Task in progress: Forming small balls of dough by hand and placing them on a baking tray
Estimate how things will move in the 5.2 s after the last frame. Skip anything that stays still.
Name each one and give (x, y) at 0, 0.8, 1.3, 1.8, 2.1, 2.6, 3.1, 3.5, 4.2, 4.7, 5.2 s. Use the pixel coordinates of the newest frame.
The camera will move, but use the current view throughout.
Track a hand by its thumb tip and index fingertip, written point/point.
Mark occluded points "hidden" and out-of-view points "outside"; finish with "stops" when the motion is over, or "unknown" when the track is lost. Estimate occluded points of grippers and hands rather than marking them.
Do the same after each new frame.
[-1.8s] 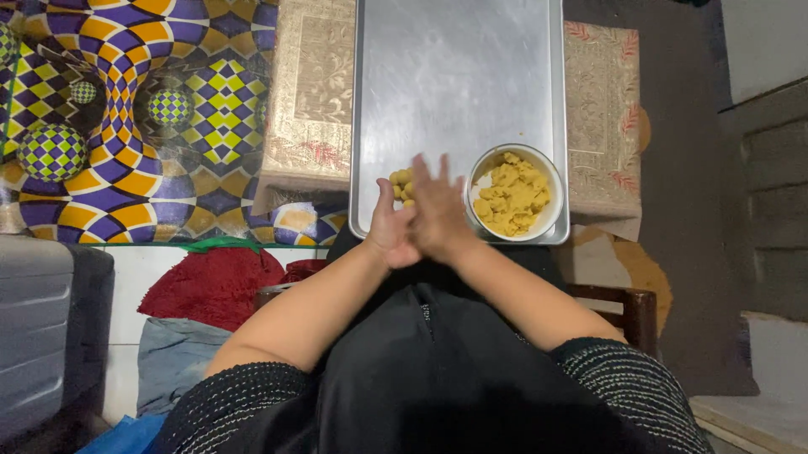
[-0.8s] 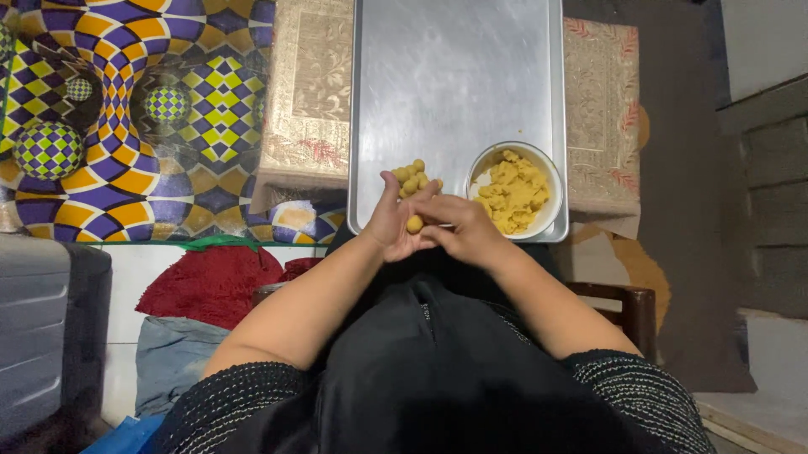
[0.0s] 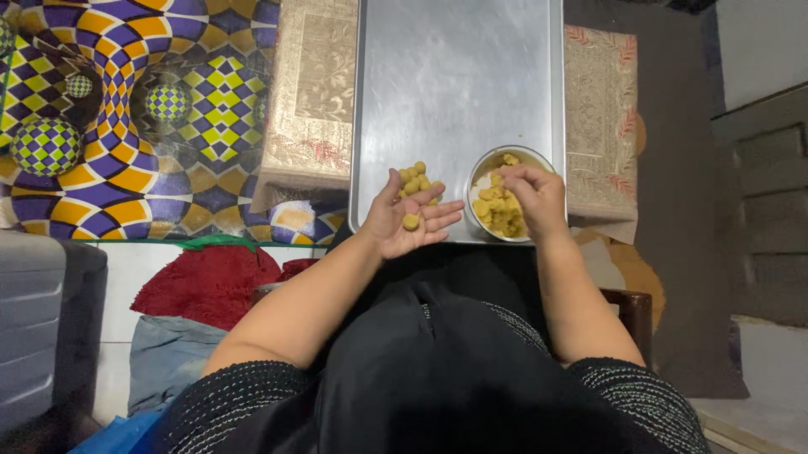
left hand: (391, 168)/(447, 187) (384, 219)/(409, 177) (381, 172)/(419, 180) (381, 165)/(442, 177) (391, 167)/(443, 177) (366, 168)/(432, 180) (403, 177)/(447, 184) (384, 176)/(441, 182) (403, 185)/(438, 179) (399, 179)/(430, 179) (386, 218)/(404, 171)
right hand: (499, 180)/(500, 179) (396, 237)/(414, 172) (380, 264)/(400, 189) (393, 229)/(411, 174) (390, 227)/(404, 167) (386, 250)/(393, 186) (376, 271)/(392, 194) (368, 271)/(387, 199) (401, 217)/(426, 163) (398, 235)/(412, 175) (387, 239)/(402, 176)

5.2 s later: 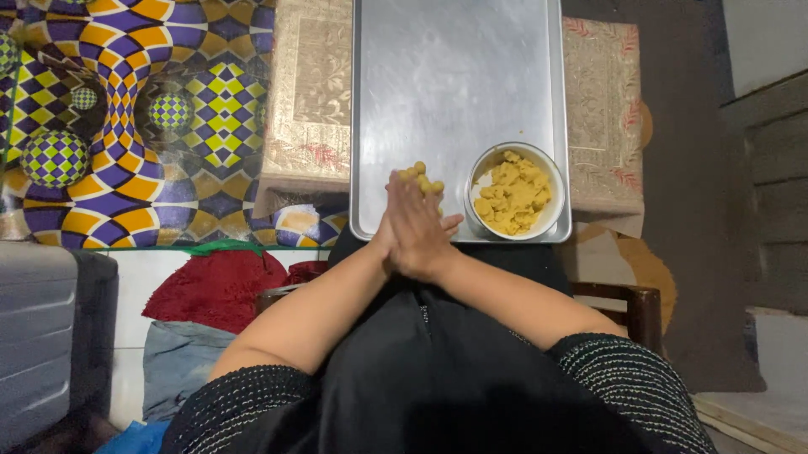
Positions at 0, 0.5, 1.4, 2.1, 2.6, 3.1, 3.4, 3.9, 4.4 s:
left hand: (384, 223)/(401, 174) (376, 221)/(404, 183) (449, 222)/(436, 193) (377, 177)/(445, 182) (387, 173)/(429, 173) (394, 193)/(430, 187) (373, 169)/(444, 178) (379, 177)/(442, 188) (372, 177)/(447, 187)
right hand: (386, 243)/(399, 179) (391, 234)/(405, 170) (378, 251)/(398, 181) (410, 212)/(437, 157) (399, 219)/(427, 161) (393, 221)/(418, 165) (403, 215)/(427, 165) (402, 211)/(425, 161) (412, 205)/(426, 159)

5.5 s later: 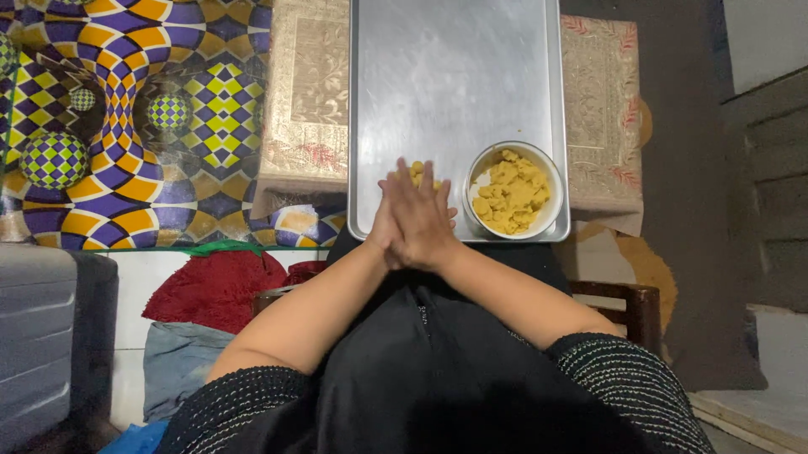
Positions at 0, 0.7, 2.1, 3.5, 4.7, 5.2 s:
small yellow dough ball: hidden hidden (453, 192) (420, 211) (407, 215) (405, 216)
left hand: (375, 164)/(439, 168) (390, 166)/(401, 172) (408, 178)/(423, 182) (399, 176)/(428, 180) (392, 169)/(435, 177) (376, 170)/(433, 176)
right hand: (379, 235)/(395, 172) (454, 197)/(451, 179) (454, 200)/(446, 175) (429, 203)/(429, 196) (481, 192)/(488, 181) (416, 206)/(409, 209)

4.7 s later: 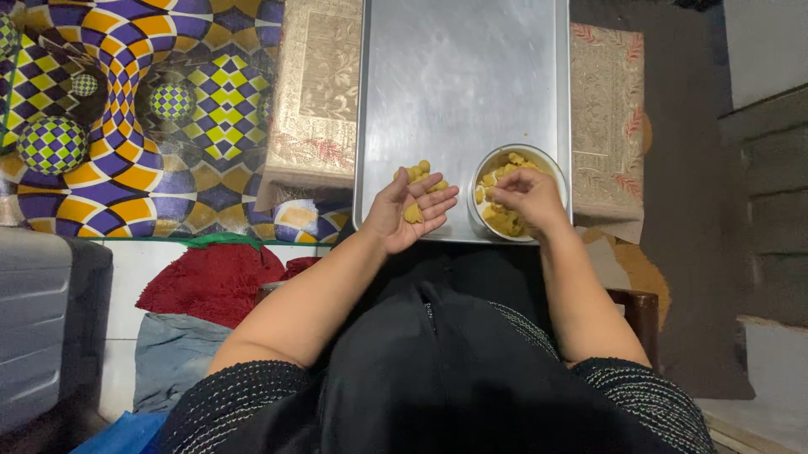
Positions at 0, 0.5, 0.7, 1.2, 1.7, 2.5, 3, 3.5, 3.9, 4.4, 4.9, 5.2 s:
small yellow dough ball: (413, 213) (411, 214) (420, 223) hidden hidden hidden hidden (383, 266) (397, 232) (417, 228) stops
left hand: (400, 167)/(442, 176) (384, 167)/(440, 175) (384, 170)/(452, 180) (392, 170)/(449, 175) (385, 180)/(430, 176) (374, 172)/(439, 177) (394, 198)/(429, 185) (384, 221)/(400, 181) (387, 168)/(444, 172) (394, 175)/(456, 190) (390, 170)/(451, 192) (391, 170)/(449, 192)
right hand: (486, 193)/(494, 182) (425, 204)/(417, 206) (429, 184)/(422, 150) (405, 205)/(422, 145) (387, 237)/(405, 171) (414, 218)/(419, 156) (397, 219)/(410, 162) (387, 229)/(409, 176) (393, 221)/(410, 161) (476, 206)/(475, 188) (490, 196)/(489, 194) (498, 196)/(501, 197)

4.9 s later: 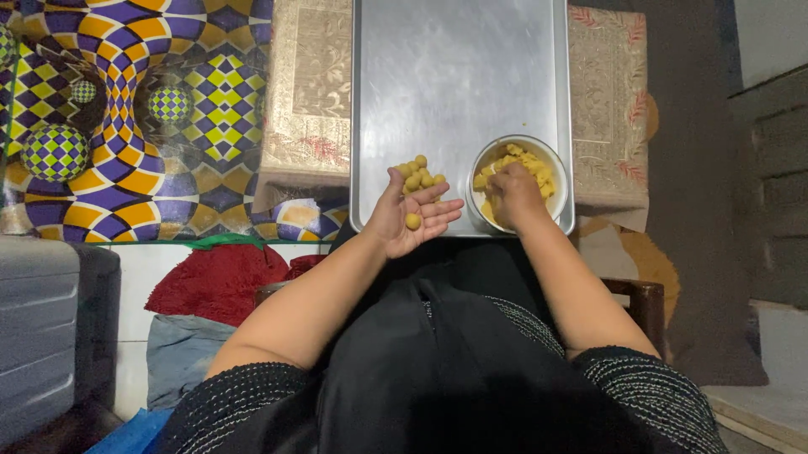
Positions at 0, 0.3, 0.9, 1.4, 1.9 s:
left hand: (385, 167)/(448, 186) (386, 167)/(446, 186) (391, 168)/(446, 185) (419, 177)/(440, 182) (381, 161)/(441, 170)
right hand: (490, 188)/(488, 186) (498, 188)/(500, 188) (474, 197)/(476, 178) (424, 224)/(411, 218) (503, 189)/(499, 177)

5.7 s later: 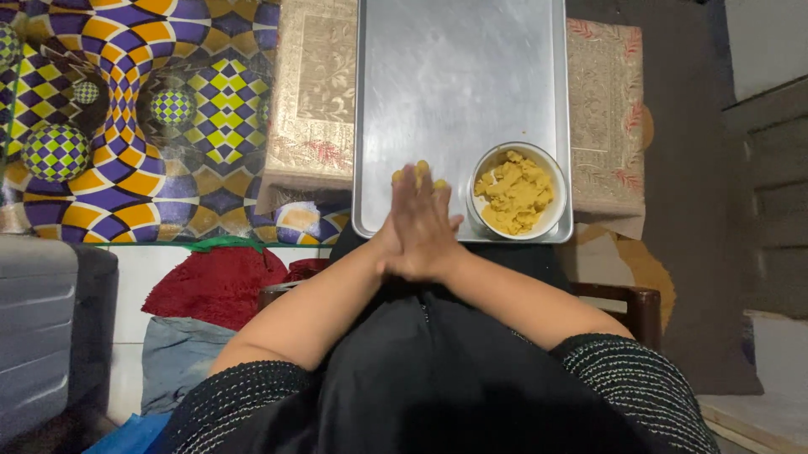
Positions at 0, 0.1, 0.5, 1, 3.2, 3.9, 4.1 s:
left hand: (437, 206)/(452, 180) (374, 172)/(438, 173) (375, 186)/(428, 163) (372, 172)/(430, 172) (378, 176)/(424, 172) (388, 177)/(444, 182) (376, 174)/(432, 178)
right hand: (380, 262)/(404, 180) (379, 270)/(398, 189) (376, 269)/(394, 196) (387, 252)/(406, 187) (386, 251)/(409, 184) (405, 211)/(427, 161) (391, 243)/(408, 184)

